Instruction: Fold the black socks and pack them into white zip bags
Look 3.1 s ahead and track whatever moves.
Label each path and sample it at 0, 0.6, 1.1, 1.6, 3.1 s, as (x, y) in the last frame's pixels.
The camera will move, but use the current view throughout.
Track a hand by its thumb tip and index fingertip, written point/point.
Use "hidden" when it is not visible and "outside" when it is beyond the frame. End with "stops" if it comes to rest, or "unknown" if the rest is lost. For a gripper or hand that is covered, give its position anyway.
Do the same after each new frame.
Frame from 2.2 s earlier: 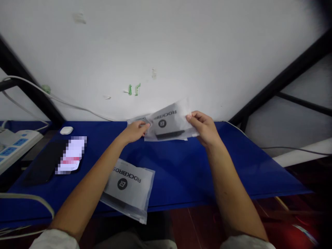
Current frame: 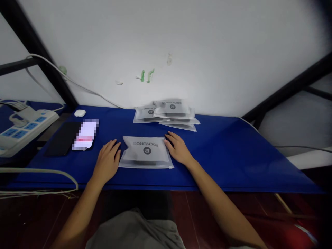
white zip bag with black socks: (146, 153) (146, 153) (146, 153) (146, 147) (136, 138)
left hand: (120, 150)/(122, 143) (119, 150)/(121, 144) (126, 153)/(128, 144) (153, 161)/(156, 161) (154, 148)/(155, 145)
right hand: (165, 141)/(164, 135) (166, 142)/(165, 136) (167, 142)/(164, 137) (166, 142)/(163, 141) (163, 147)/(159, 147)

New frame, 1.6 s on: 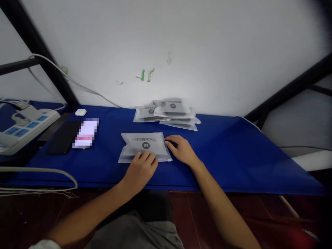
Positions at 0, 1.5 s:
white zip bag with black socks: (145, 147) (135, 137)
left hand: (153, 160)/(156, 160) (153, 147)/(154, 144)
right hand: (166, 142)/(163, 140) (162, 146)/(158, 146)

